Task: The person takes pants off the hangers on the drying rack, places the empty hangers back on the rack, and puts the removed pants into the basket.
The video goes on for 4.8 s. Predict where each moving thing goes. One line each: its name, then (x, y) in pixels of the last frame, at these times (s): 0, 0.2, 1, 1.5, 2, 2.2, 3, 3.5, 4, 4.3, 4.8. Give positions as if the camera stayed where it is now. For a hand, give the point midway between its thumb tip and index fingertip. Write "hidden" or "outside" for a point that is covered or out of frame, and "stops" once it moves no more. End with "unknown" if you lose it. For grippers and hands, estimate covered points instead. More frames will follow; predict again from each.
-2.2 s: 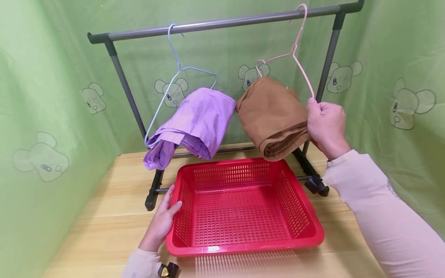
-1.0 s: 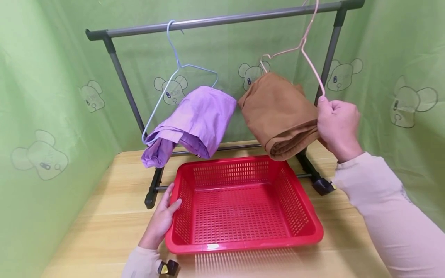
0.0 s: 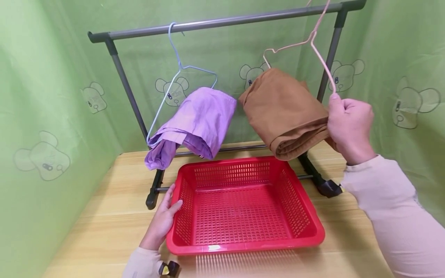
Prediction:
brown pants: (285, 113) (286, 113) (289, 119) (289, 125) (292, 131) (292, 134) (297, 136) (295, 140) (295, 141) (295, 144) (294, 148)
pink wire hanger: (311, 42) (311, 43) (313, 48) (311, 52) (312, 60) (311, 63) (315, 63) (312, 68) (312, 69) (312, 70) (311, 75)
left hand: (189, 190) (189, 190) (190, 191) (190, 191) (191, 191) (191, 191) (190, 176) (184, 173) (187, 163) (202, 158) (228, 155)
right hand: (339, 108) (340, 109) (347, 114) (349, 120) (354, 127) (353, 129) (362, 132) (361, 134) (362, 136) (363, 140) (362, 144)

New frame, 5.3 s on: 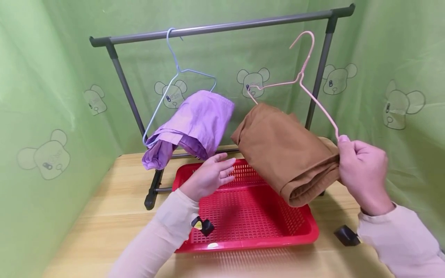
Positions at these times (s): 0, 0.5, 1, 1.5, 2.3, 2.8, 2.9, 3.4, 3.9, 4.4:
pink wire hanger: (300, 83) (298, 85) (295, 88) (295, 86) (299, 84) (300, 88) (300, 88) (302, 89) (303, 90) (300, 93)
left hand: (241, 157) (255, 161) (272, 158) (274, 150) (286, 154) (288, 147) (288, 146) (285, 140) stops

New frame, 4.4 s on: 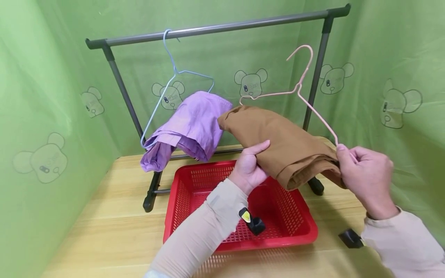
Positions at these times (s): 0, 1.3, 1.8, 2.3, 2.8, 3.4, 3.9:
brown pants: (280, 146) (275, 143) (275, 143) (275, 150) (277, 153) (272, 157) (268, 161)
pink wire hanger: (298, 93) (305, 100) (309, 101) (328, 93) (327, 93) (325, 92) (322, 92)
left hand: (281, 139) (272, 136) (269, 137) (261, 135) (262, 137) (258, 142) (256, 147)
right hand: (350, 157) (357, 162) (360, 161) (369, 160) (368, 160) (366, 159) (363, 159)

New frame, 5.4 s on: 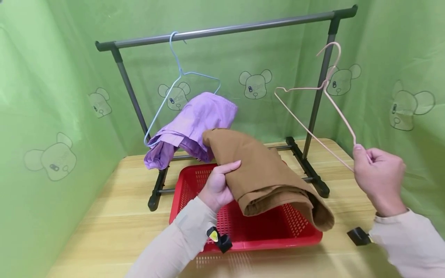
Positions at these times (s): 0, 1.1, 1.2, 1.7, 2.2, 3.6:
brown pants: (262, 175) (255, 182) (255, 182) (248, 188) (242, 190) (237, 195)
pink wire hanger: (325, 90) (323, 90) (323, 90) (319, 91) (317, 93) (316, 94)
left hand: (252, 160) (244, 168) (243, 168) (233, 165) (229, 168) (225, 172)

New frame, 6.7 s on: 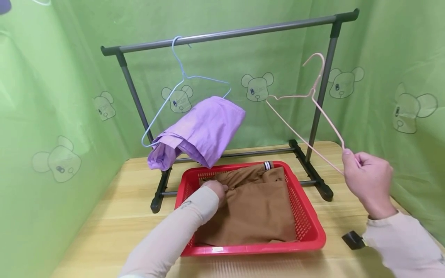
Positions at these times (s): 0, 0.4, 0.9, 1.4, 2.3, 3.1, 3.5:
pink wire hanger: (312, 98) (312, 97) (311, 93) (310, 88) (309, 71) (304, 59) (300, 56)
right hand: (356, 162) (357, 161) (354, 156) (352, 151) (351, 135) (343, 121) (338, 116)

